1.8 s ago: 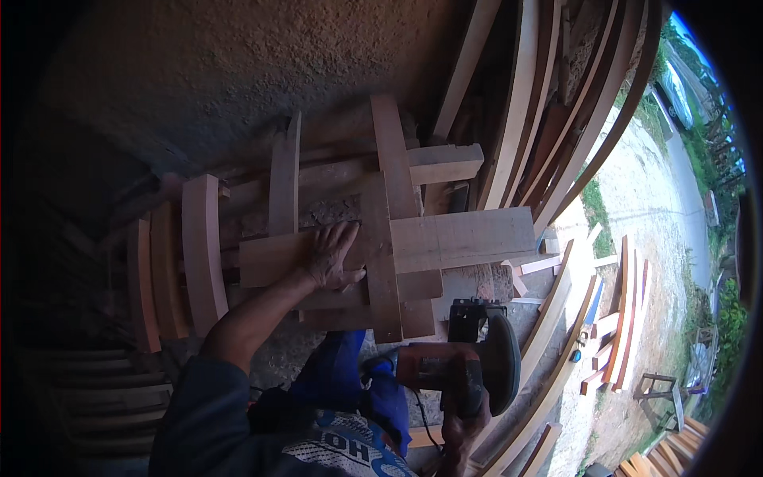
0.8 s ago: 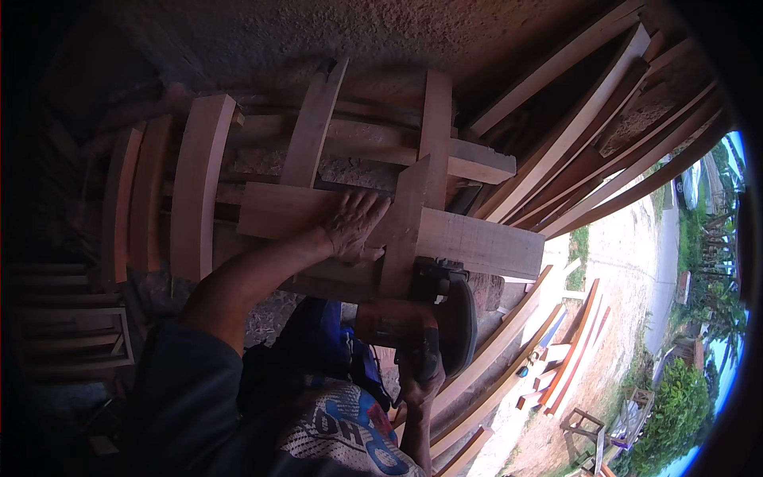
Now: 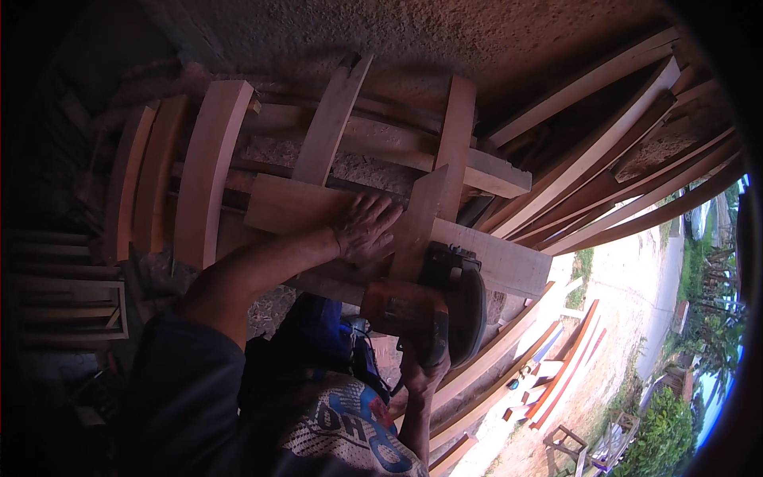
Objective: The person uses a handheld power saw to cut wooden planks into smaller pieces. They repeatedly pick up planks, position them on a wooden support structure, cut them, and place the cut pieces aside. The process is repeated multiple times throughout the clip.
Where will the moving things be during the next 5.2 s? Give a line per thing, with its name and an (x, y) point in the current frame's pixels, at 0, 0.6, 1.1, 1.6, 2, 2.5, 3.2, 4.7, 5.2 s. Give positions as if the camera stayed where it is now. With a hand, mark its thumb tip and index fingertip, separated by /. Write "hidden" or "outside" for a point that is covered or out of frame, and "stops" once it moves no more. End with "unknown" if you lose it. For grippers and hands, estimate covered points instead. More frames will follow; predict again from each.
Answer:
red handheld circular saw: (432, 308) (438, 290) (444, 276) (446, 259) (448, 252) (453, 233) (533, 228) (444, 360) (429, 355)
cross-shaped wooden saw guide: (415, 233) (415, 230) (416, 228) (417, 222) (417, 217) (409, 252) (408, 250) (293, 147) (252, 166)
thick pale wooden plank: (361, 222) (362, 218) (361, 216) (353, 218) (353, 217) (351, 218) (359, 223) (362, 158) (354, 140)
left hand: (388, 240)/(396, 207) (386, 236)/(396, 207) (386, 236)/(398, 209) (377, 240)/(394, 205) (376, 240)/(392, 209) (383, 240)/(392, 207) (379, 226)/(389, 200) (327, 182)/(328, 155) (324, 176)/(323, 150)
right hand: (406, 342)/(419, 336) (413, 325)/(425, 320) (417, 312)/(429, 305) (428, 296)/(435, 289) (428, 287)/(436, 276) (436, 266)/(444, 250) (517, 260)/(532, 250) (409, 357)/(419, 349) (396, 348)/(405, 342)

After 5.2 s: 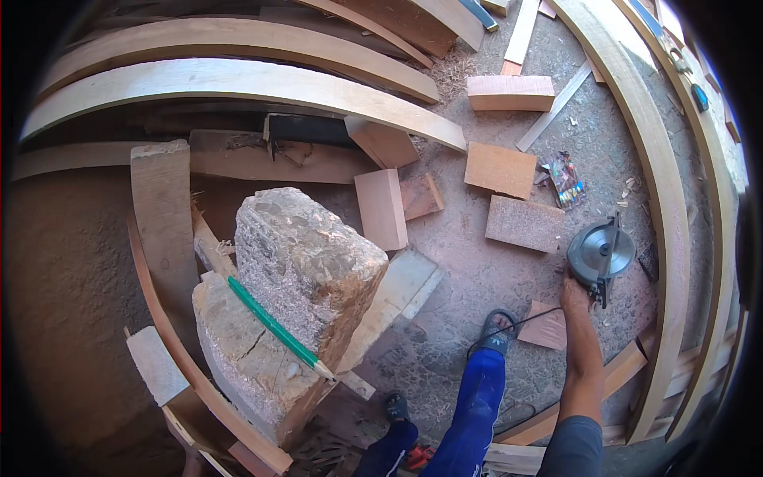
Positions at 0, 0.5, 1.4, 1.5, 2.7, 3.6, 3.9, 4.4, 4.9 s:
cross-shaped wooden saw guide: (185, 429) (231, 384) (148, 452) (138, 465) (218, 440) (232, 441) stops
thick pale wooden plank: (161, 370) (213, 360) (224, 385) (209, 412) (248, 457) stops
left hand: (172, 409)/(173, 389) (193, 402)/(185, 379) (253, 409)/(202, 364) (237, 432)/(188, 397) (247, 458)/(255, 452) (236, 443)/(235, 442) (230, 404)/(216, 383) (277, 402)/(259, 366) (272, 398)/(243, 358)
right hand: (568, 288)/(570, 265) (464, 369)/(468, 364) outside outside (213, 451)/(225, 446) (347, 450)/(354, 436) outside/(481, 475) (394, 474)/(398, 469) outside/(444, 476)

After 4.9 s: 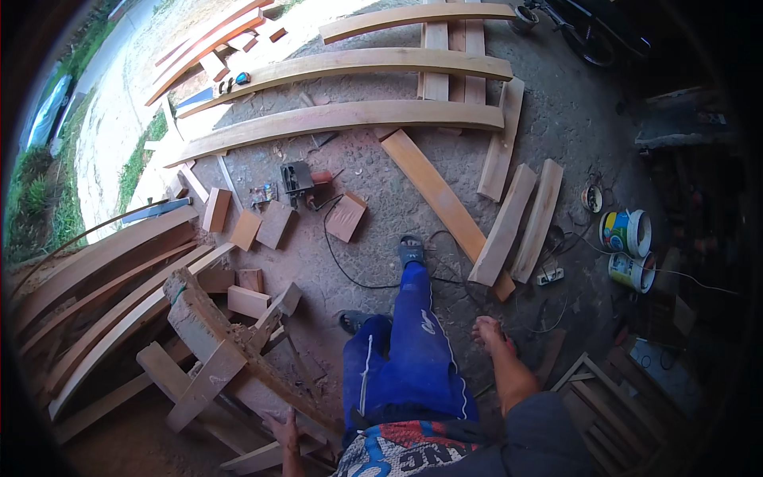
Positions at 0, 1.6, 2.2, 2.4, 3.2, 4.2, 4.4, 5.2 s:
thick tan wooden plank: (538, 221) (563, 183) (355, 253) (230, 297) (240, 377) (257, 371) stops
left hand: (291, 409)/(263, 411) (368, 314)/(353, 303) (346, 340)/(298, 328) (268, 428)/(226, 415) (262, 450)/(256, 451) outside outside (427, 471)/outside
right hand: (477, 320)/(475, 319) (583, 192)/(592, 170) (659, 280)/outside unknown

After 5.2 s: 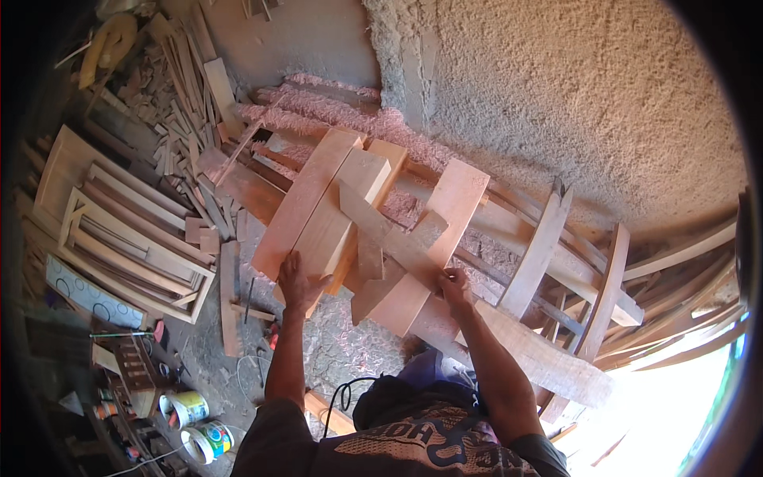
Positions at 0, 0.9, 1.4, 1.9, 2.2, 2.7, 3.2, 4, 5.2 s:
cross-shaped wooden saw guide: (393, 244) (439, 229) stops
thick pale wooden plank: (336, 227) (345, 223) (541, 324) (543, 357) (540, 353) (521, 338) (507, 328) (517, 333) (551, 356)
thick tan wooden plank: (519, 352) (519, 352) (519, 352) (519, 352) (519, 352) (519, 352) (519, 352) (519, 352) (548, 362)
green carpenter pencil: hidden hidden hidden hidden hidden hidden (567, 389) (560, 403) (602, 402)
left hand: (329, 277)/(298, 251) (329, 273)/(307, 241) (450, 344)/(474, 309) (478, 311)/(477, 278) (455, 296)/(442, 281) (461, 297)/(443, 279) (442, 288)/(433, 275) (472, 289)/(461, 265) (536, 359)/(569, 318)
right hand: (440, 275)/(444, 271) (457, 271)/(470, 262) (596, 372)/(595, 360) (578, 390)/(581, 387) (580, 387)/(584, 382) (592, 413)/(593, 409) (574, 391)/(567, 393) (560, 416)/(565, 411) (615, 398)/(606, 394)

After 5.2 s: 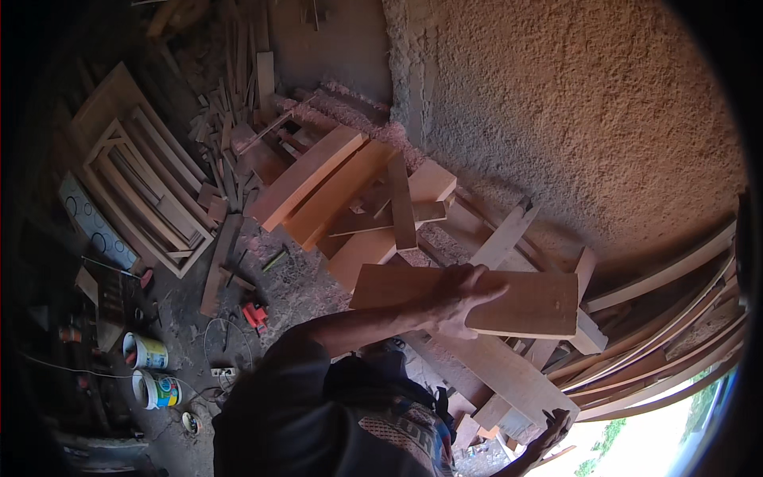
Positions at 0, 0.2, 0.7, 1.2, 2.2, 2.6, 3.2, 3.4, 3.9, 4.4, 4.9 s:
cross-shaped wooden saw guide: (399, 209) (399, 209) (399, 209) (462, 252) (524, 397) (525, 394) (525, 397) (523, 399) (519, 396) (492, 370) (497, 374)
thick pale wooden plank: (467, 301) (385, 205) (331, 195) (333, 193) (328, 198) stops
thick tan wooden plank: (495, 367) (485, 348) (494, 362) stops
green carpenter pencil: (551, 420) (528, 405) (440, 279) (464, 329) (474, 439) (470, 442) (539, 384) (533, 390) (509, 426) (455, 395) (460, 402)
left hand: (467, 329)/(499, 286) (408, 232)/(409, 178) (345, 205)/(340, 182) (353, 195)/(350, 179) (496, 388)/(523, 358) (495, 387)/(522, 357) (497, 390)/(523, 361) (498, 391)/(522, 360) (496, 387)/(522, 355) (466, 361)/(491, 326) (473, 367)/(498, 333)
right hand: (563, 410)/(554, 407) (536, 399)/(523, 398) (427, 265)/(433, 269) (458, 310)/(448, 313) (481, 436)/(475, 432) (482, 437)/(468, 436) (545, 385)/(544, 381) (538, 390)/(537, 387) (516, 422)/(507, 424) (462, 397)/(463, 397) (468, 401)/(464, 401)

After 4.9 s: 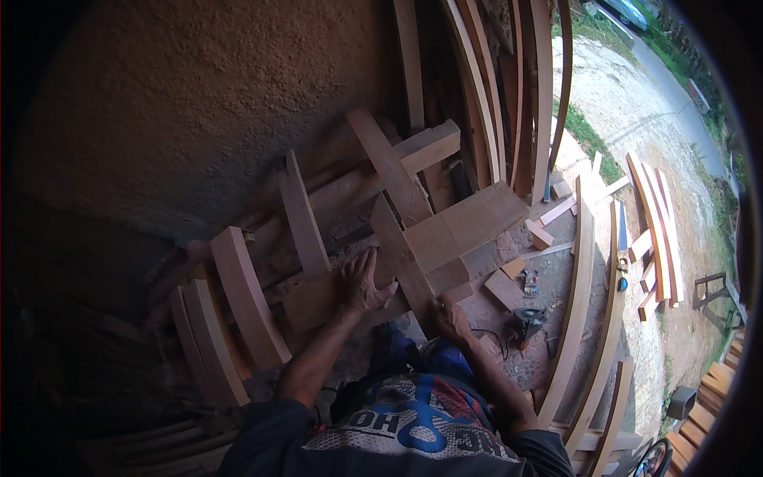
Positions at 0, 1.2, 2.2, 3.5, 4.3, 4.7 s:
red handheld circular saw: (526, 323) (526, 323) (526, 323) (541, 323) (511, 329) (465, 315)
cross-shaped wooden saw guide: (405, 268) (407, 271) (418, 268) (372, 274) (418, 267) (418, 260)
thick tan wooden plank: (409, 253) (419, 253) (428, 246) (425, 210) (412, 255) (407, 259)
green carpenter pencil: (442, 303) (523, 236) hidden (463, 248) hidden hidden
left hand: (395, 286)/(372, 248) (394, 290)/(371, 254) (402, 284)/(380, 245) (387, 282)/(351, 248) (404, 283)/(381, 245) (410, 280)/(385, 243)
right hand: (432, 301)/(436, 303) (509, 231)/(510, 230) (508, 246)/(513, 244) (521, 338)/(526, 330) (511, 369)/(523, 353) (481, 350)/(492, 332)

